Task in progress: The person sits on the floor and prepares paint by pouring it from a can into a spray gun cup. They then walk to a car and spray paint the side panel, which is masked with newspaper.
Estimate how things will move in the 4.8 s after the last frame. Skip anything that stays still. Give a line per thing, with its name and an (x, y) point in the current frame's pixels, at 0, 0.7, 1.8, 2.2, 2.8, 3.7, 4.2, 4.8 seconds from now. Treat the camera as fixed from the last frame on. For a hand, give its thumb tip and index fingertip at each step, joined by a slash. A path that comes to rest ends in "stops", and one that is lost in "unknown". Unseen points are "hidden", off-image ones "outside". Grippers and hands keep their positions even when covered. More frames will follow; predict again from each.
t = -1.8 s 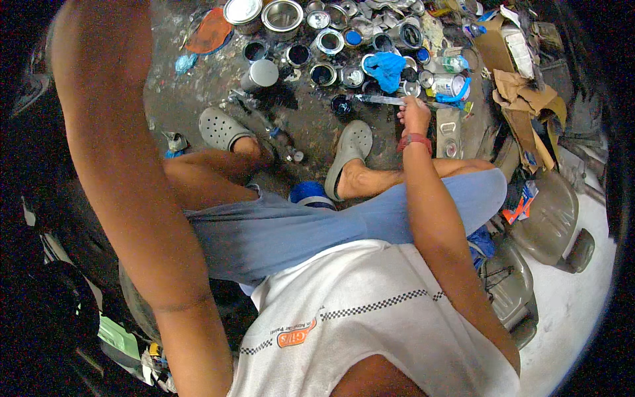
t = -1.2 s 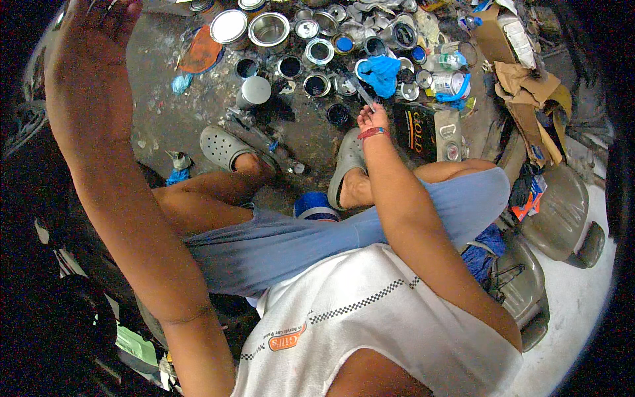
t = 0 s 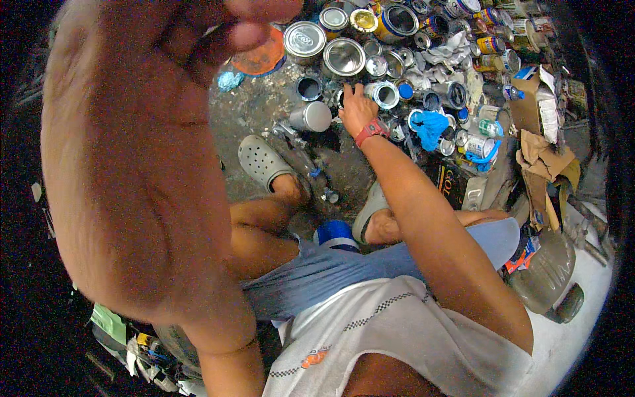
metal stirring stick: hidden hidden (399, 131) (399, 131) hidden (405, 136) (431, 136) (394, 162)
small open can of dark paint: (344, 98) (403, 173) (401, 169) (404, 171) (368, 119) (349, 102) stops
right hand: (343, 111)/(348, 88) (395, 175)/(408, 137) (402, 178)/(406, 145) (403, 180)/(408, 148) (367, 130)/(376, 100) (405, 148)/(412, 145) (439, 146)/(441, 147) (394, 161)/(394, 157)

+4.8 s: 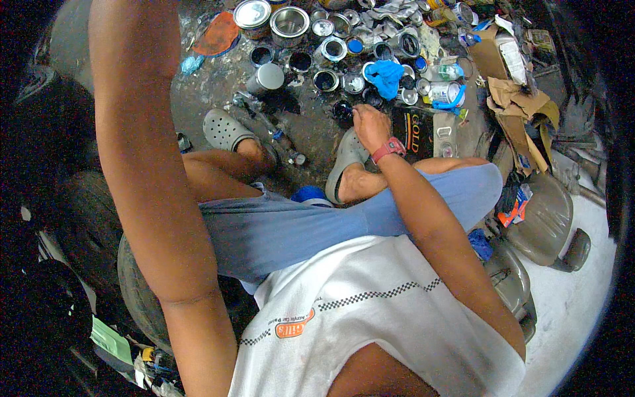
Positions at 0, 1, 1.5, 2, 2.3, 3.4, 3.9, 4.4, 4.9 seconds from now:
metal stirring stick: (352, 110) (349, 109) (352, 105) (364, 103) stops
blue straining cloth: (384, 77) (384, 77) (384, 77) (383, 76) (382, 79) (282, 64) (246, 81) (243, 56) (257, 62)
round silver spray cup lid: (270, 75) (270, 75) (270, 75) (270, 75) (270, 75) (270, 75) (270, 75) (265, 78) (398, 70)
right hand: (353, 112)/(354, 109) (353, 111)/(352, 108) (359, 103)/(359, 105) (391, 80)/(392, 75) (394, 78)/(395, 76) (311, 68)/(317, 68) (273, 94)/(285, 83) (259, 89)/(263, 67) (380, 60)/(411, 64)

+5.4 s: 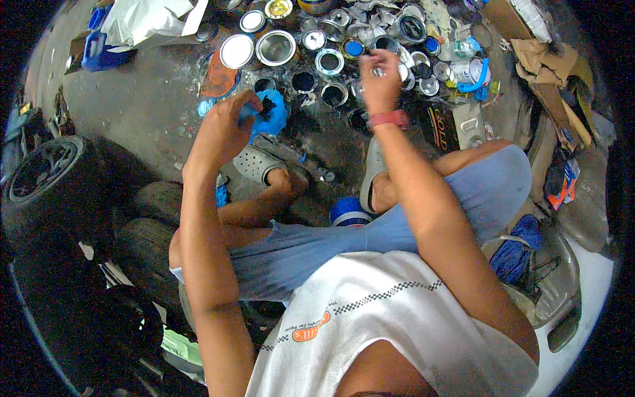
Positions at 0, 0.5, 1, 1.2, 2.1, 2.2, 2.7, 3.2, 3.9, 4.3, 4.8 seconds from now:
metal stirring stick: (377, 111) (377, 111) (377, 111) (377, 111) (380, 111) (377, 109) (365, 123) (367, 119) (369, 117) (384, 117) (384, 117)
blue straining cloth: (266, 112) (284, 129) (280, 114) (280, 116) (284, 115) (285, 118) (302, 116) stops
spray gun with metal cup: (271, 140) (271, 140) (271, 140) (271, 140) (286, 137) (289, 142) (302, 144) stops
left hand: (251, 118)/(256, 105) (263, 135)/(261, 123) (261, 118)/(259, 102) (260, 121)/(263, 100) (285, 133)/(265, 107) (289, 133)/(270, 105) (302, 132)/(287, 101) stops
right hand: (360, 64)/(376, 53) (298, 121)/(305, 110) (301, 117)/(300, 107) (294, 123)/(296, 110) (368, 107)/(383, 106) (368, 106)/(374, 107) (367, 122)/(367, 117) (372, 116)/(370, 112) (373, 114)/(371, 112) (369, 127)/(388, 120) (351, 130)/(368, 109)

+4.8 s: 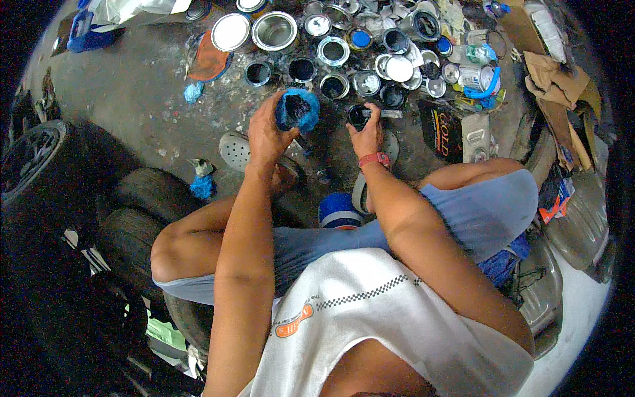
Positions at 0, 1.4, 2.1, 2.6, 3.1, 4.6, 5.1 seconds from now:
metal stirring stick: (385, 114) (293, 61) (289, 61) (281, 61) (273, 58) hidden hidden
spray gun with metal cup: (299, 136) (311, 128) (316, 126) (317, 124) (315, 123) (307, 128) (305, 128)
dark paint-stained mixing cup: (359, 117) (290, 109) (288, 112) (285, 115) (281, 118) (279, 115) (329, 111)
left hand: (297, 129)/(284, 92) (299, 117)/(284, 85) (301, 114)/(286, 82) (301, 114)/(287, 82) (301, 114)/(286, 83) (302, 116)/(282, 80) (298, 119)/(281, 84)
right hand: (347, 125)/(368, 105) (318, 112)/(292, 75) (323, 110)/(290, 76) (325, 111)/(288, 79) (322, 107)/(287, 77) (302, 98)/(291, 80) (334, 113)/(348, 78)

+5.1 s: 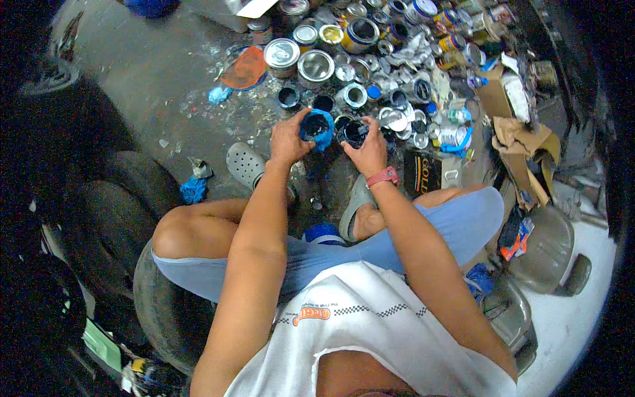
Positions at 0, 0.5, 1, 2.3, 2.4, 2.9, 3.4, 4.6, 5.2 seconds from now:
blue straining cloth: (316, 128) (313, 131) (312, 130) (320, 130) (320, 130) (321, 133) (351, 136) (366, 152) (366, 152)
spray gun with metal cup: (315, 154) (310, 154) (308, 155) (313, 155) (311, 156) (295, 140) (298, 142) (284, 124) (305, 114)
dark paint-stained mixing cup: (355, 133) (352, 147) stops
left hand: (312, 143)/(309, 109) (309, 145)/(307, 113) (308, 145)/(306, 112) (316, 117)/(319, 106) (310, 112)/(314, 106) (299, 142)/(286, 134) (296, 141)/(292, 132) (284, 125)/(280, 124) (303, 110)/(297, 103)
right hand: (345, 143)/(364, 118) (343, 157)/(361, 136) (340, 154)/(360, 144) (315, 134)/(327, 127) (319, 134)/(329, 127) (328, 134)/(332, 125) (358, 139)/(360, 128) (392, 126)/(406, 111) (395, 123)/(419, 115)

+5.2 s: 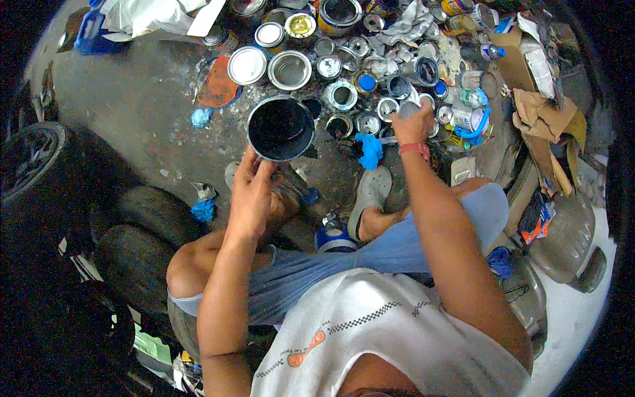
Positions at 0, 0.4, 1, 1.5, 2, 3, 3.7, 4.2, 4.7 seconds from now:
spray gun with metal cup: (277, 153) (279, 148) (292, 159) (288, 152) (282, 146) (285, 147) (287, 115) hidden hidden
round silver spray cup lid: (409, 110) (335, 100) (300, 161) (288, 161) (292, 116) (304, 120) (306, 92) hidden hidden
left hand: (272, 154)/(268, 137) (276, 158)/(269, 137) (288, 159)/(288, 142) (286, 155)/(286, 142) (279, 152)/(278, 136) (283, 151)/(268, 130) (284, 130)/(264, 118) unknown
right hand: (398, 113)/(425, 100) (336, 122)/(373, 84) (312, 172)/(322, 145) (305, 172)/(312, 145) (373, 141)/(386, 126) (364, 131)/(379, 118) (327, 75)/(327, 31) unknown

